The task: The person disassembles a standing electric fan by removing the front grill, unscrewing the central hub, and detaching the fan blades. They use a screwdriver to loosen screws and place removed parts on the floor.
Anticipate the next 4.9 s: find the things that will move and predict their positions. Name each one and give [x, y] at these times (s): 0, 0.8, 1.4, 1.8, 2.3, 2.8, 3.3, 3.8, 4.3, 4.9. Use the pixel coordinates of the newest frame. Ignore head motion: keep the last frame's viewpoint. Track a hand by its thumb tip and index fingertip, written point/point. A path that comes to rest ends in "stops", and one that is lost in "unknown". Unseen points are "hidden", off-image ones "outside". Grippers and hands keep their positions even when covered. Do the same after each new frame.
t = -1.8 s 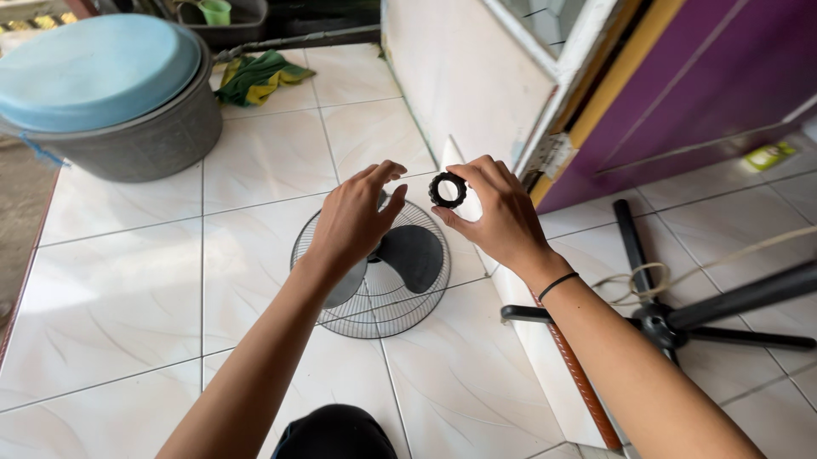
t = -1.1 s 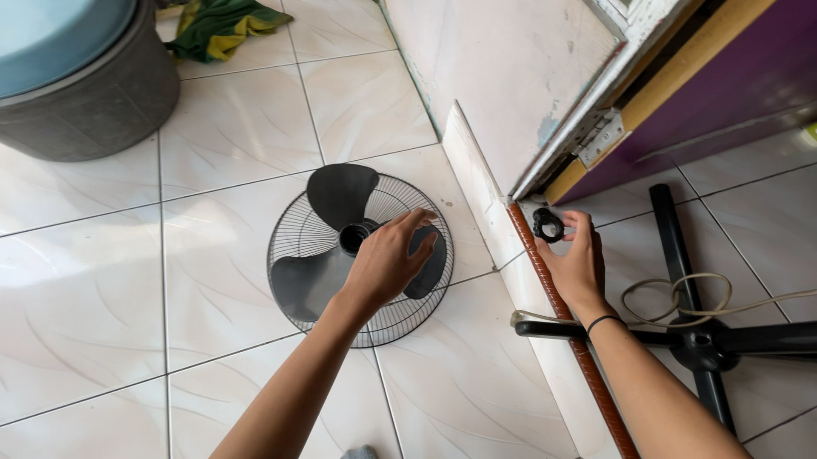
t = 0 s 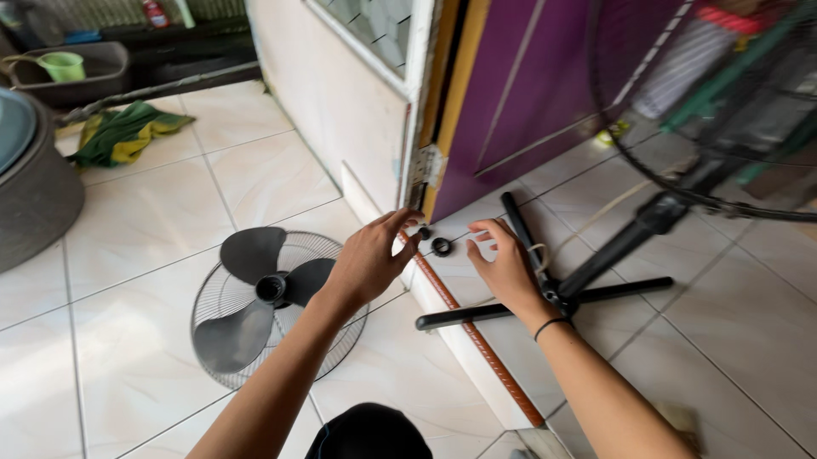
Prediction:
black rear fan grill with thick rim: [753, 70] [753, 70] [753, 70] [753, 70] outside outside outside outside outside outside
left hand: [417, 240]/[420, 219] [702, 116]/[700, 96] outside outside outside outside outside outside [810, 43]/outside [779, 39]/outside
right hand: [467, 245]/[471, 228] [732, 181]/[729, 167] outside outside outside outside outside outside outside outside

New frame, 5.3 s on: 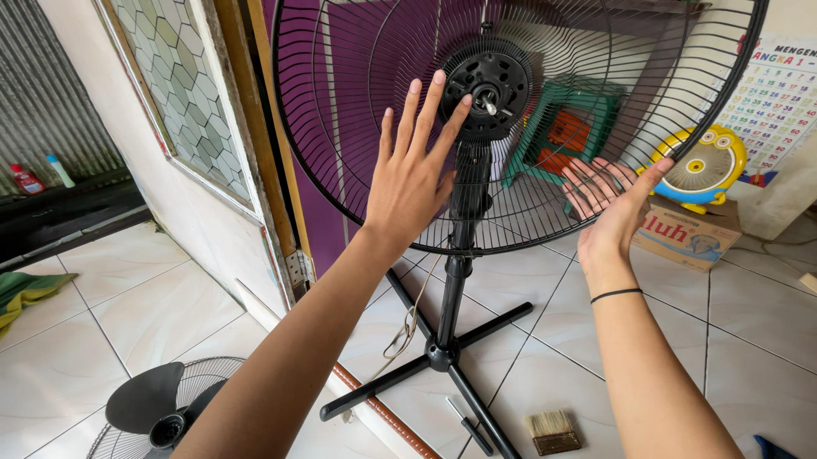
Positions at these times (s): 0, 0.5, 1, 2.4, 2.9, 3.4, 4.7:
black rear fan grill with thick rim: [488, 94] [497, 94] [497, 103] [502, 110] [503, 126] [501, 139] [369, 181]
left hand: [445, 170]/[469, 100] [438, 163]/[484, 107] [448, 184]/[479, 118] [455, 197]/[490, 126] [448, 203]/[485, 136] [448, 219]/[491, 146] [338, 255]/[358, 186]
right hand: [673, 163]/[601, 160] [682, 167]/[605, 166] [679, 169]/[600, 170] [702, 145]/[658, 158] [533, 182]/[572, 129] [473, 228]/[495, 152] [362, 259]/[372, 190]

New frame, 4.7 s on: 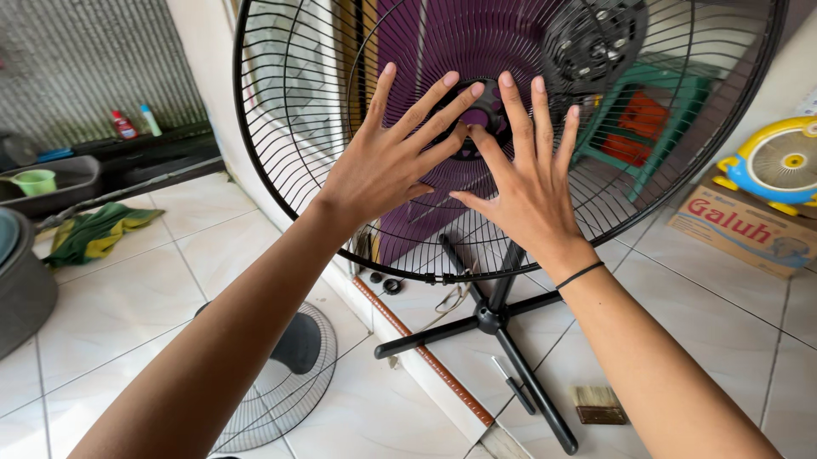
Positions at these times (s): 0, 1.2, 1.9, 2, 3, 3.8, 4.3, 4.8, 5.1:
black rear fan grill with thick rim: [475, 120] [114, 225] outside outside outside outside outside outside outside
left hand: [429, 193]/[462, 125] [149, 301]/[129, 226] [64, 405]/[29, 339] [58, 416]/[23, 350] outside outside outside outside outside
right hand: [453, 197]/[475, 130] [176, 293]/[147, 229] [72, 395]/[35, 341] [63, 404]/[26, 352] outside outside outside outside outside

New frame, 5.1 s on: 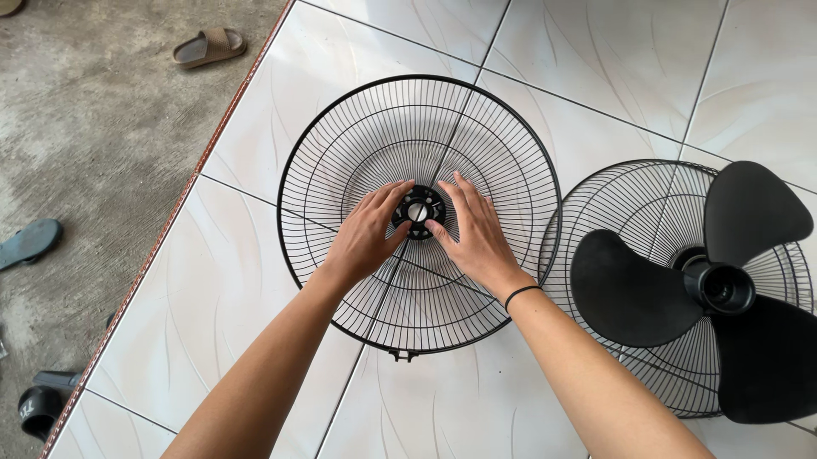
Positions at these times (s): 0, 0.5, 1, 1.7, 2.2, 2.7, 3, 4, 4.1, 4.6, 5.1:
left hand: [411, 225]/[411, 182] [452, 217]/[457, 174] [554, 220]/[580, 154] unknown
right hand: [427, 224]/[442, 182] [479, 224]/[489, 186] [615, 228]/[634, 172] unknown

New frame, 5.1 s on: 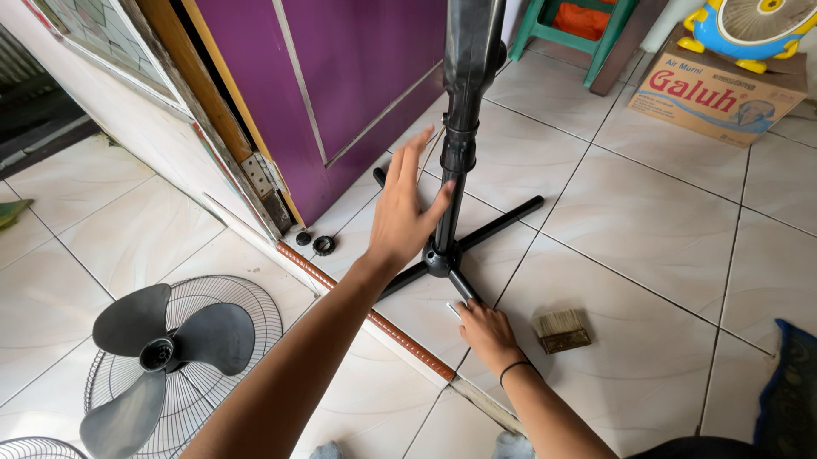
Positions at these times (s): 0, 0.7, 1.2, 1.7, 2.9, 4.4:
black-handled screwdriver: [462, 319] [481, 232] [612, 59] outside outside outside
left hand: [449, 190]/[424, 135] [487, 67]/[438, 33] [506, 88]/[448, 44] outside outside outside
right hand: [462, 327]/[461, 307] [474, 223]/[479, 219] [607, 32]/[605, 14] outside outside outside

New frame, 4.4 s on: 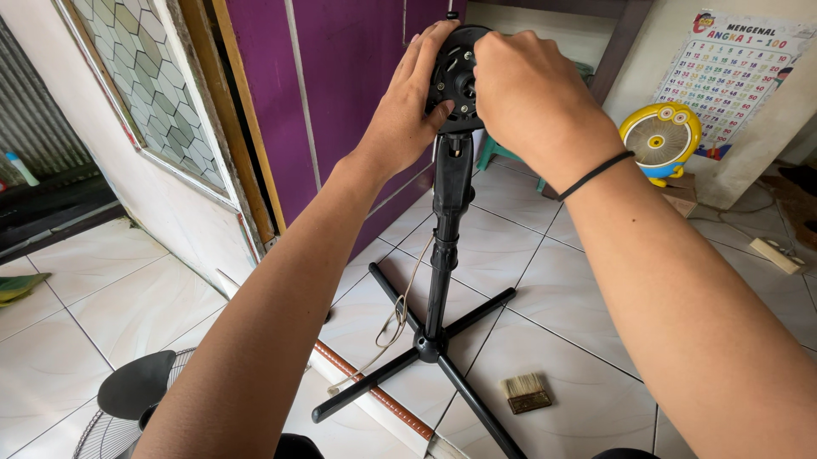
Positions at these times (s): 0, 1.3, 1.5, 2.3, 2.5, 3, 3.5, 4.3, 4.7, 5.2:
black-handled screwdriver: [477, 59] [485, 63] [480, 54] [489, 61] [481, 56] [491, 56] [494, 61] [513, 64] [515, 61] [522, 72]
left hand: [452, 110]/[456, 23] [450, 110]/[456, 24] [449, 109]/[456, 23] [448, 109]/[453, 22] [447, 110]/[454, 24] [452, 106]/[457, 16] [451, 113]/[457, 22] [453, 110]/[471, 26] [451, 104]/[468, 35] [453, 106]/[464, 35]
right hand: [485, 79]/[494, 79] [491, 78]/[487, 65] [502, 87]/[497, 69] [493, 74]/[505, 76] [488, 64]/[500, 50] [496, 43]/[511, 27] [500, 46]/[517, 20] [509, 63]/[529, 66] [508, 60]/[536, 59] [520, 60]/[543, 71]

